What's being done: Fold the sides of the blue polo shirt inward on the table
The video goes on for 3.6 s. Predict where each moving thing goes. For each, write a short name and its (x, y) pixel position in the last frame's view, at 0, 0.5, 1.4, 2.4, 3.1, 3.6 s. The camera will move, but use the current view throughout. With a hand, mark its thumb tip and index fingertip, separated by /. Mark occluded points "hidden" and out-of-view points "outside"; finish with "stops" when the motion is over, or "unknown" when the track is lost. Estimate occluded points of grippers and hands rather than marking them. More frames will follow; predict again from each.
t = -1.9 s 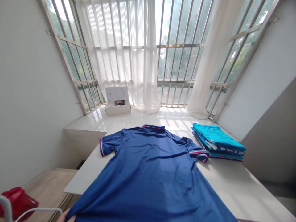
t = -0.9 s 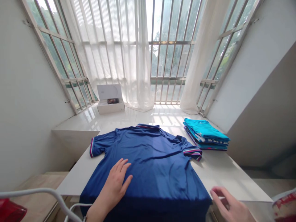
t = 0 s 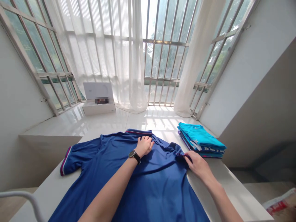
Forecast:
navy blue polo shirt: (134, 179) (136, 169) (133, 165) (133, 169) (133, 174) (132, 176)
left hand: (154, 142)/(152, 140) (154, 142)/(152, 135) (164, 134)/(165, 138) (151, 140)/(148, 142) (144, 145)/(142, 145) (140, 141)/(146, 138)

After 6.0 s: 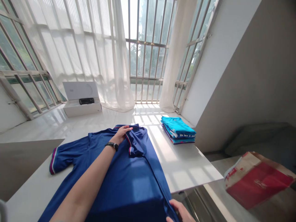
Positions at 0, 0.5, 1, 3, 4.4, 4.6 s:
navy blue polo shirt: (121, 178) (117, 175) (115, 176) (119, 168) (121, 170) (120, 171)
left hand: (134, 129)/(130, 128) (134, 133)/(133, 127) (129, 135)/(125, 131) (132, 145)/(131, 135) (131, 146)/(134, 140) (131, 147)/(133, 140)

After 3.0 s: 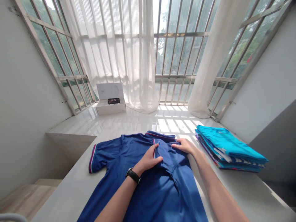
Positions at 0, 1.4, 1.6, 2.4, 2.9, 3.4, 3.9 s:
navy blue polo shirt: (146, 184) (148, 187) (147, 188) (149, 191) (149, 191) (148, 192) (141, 195)
left hand: (162, 158)/(160, 145) (160, 160)/(162, 151) (160, 161)/(162, 151) (162, 164)/(163, 154) (161, 153)/(161, 155) (161, 156)/(159, 147) (155, 151)/(149, 141)
right hand: (172, 145)/(176, 146) (170, 146)/(170, 145) (171, 145)/(171, 144) (182, 143)/(184, 145) (178, 144)/(179, 145) (181, 137)/(181, 134) outside/(189, 217)

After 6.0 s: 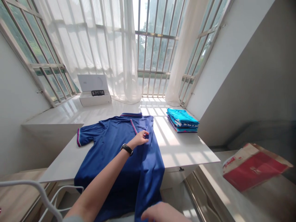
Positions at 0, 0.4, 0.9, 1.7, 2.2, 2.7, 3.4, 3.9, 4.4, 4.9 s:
navy blue polo shirt: (127, 163) (126, 159) (128, 151) (129, 150) (129, 150) (129, 149) (130, 149) (130, 151) (131, 153) (133, 149)
left hand: (148, 140)/(148, 134) (139, 132)/(140, 130) (137, 127)/(132, 128) (133, 122)/(132, 120) (137, 128)/(137, 120) (138, 130)/(135, 122) (139, 129)/(133, 122) (139, 128)/(135, 123) (133, 127)/(130, 122) (120, 121)/(117, 118)
right hand: outside (156, 151)/(153, 152) (156, 120)/(155, 121) (151, 118)/(150, 116) (151, 117)/(149, 114) (149, 125)/(149, 124) (140, 123)/(144, 118) (143, 124)/(149, 118) (143, 121)/(145, 117) (142, 123)/(146, 119)

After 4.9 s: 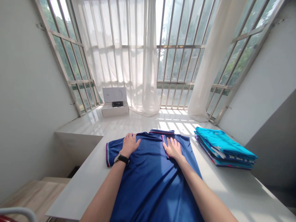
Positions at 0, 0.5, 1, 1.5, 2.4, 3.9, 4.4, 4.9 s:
navy blue polo shirt: (153, 179) (156, 176) (160, 180) (158, 176) (159, 182) (166, 173) stops
left hand: (139, 139)/(135, 134) (124, 144)/(119, 140) (125, 150)/(119, 144) (129, 140)/(131, 136) (134, 164)/(132, 155) (143, 132)/(137, 129) (158, 144)/(158, 140) (160, 157)/(159, 149)
right hand: (164, 143)/(168, 138) (166, 142)/(169, 137) (169, 148)/(171, 141) (168, 143)/(172, 138) (166, 146)/(171, 140) (169, 141)/(167, 140) (160, 147)/(162, 142) (159, 151)/(158, 142)

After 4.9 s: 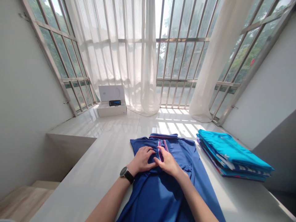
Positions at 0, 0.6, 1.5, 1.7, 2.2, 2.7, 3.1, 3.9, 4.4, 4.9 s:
left hand: (157, 165)/(156, 154) (147, 152)/(145, 145) (150, 150)/(149, 143) (158, 158)/(156, 148) (162, 166)/(157, 151) (161, 163)/(158, 148) (167, 160)/(164, 147) (168, 160)/(163, 147) (162, 152)/(162, 146) (160, 144)/(160, 143)
right hand: (156, 157)/(156, 146) (162, 156)/(161, 157) (165, 153)/(163, 154) (165, 153)/(164, 154) (164, 152)/(163, 151) (166, 152)/(166, 149) (170, 151)/(169, 150) (171, 148)/(170, 147) (166, 152)/(165, 145) (167, 152)/(166, 145)

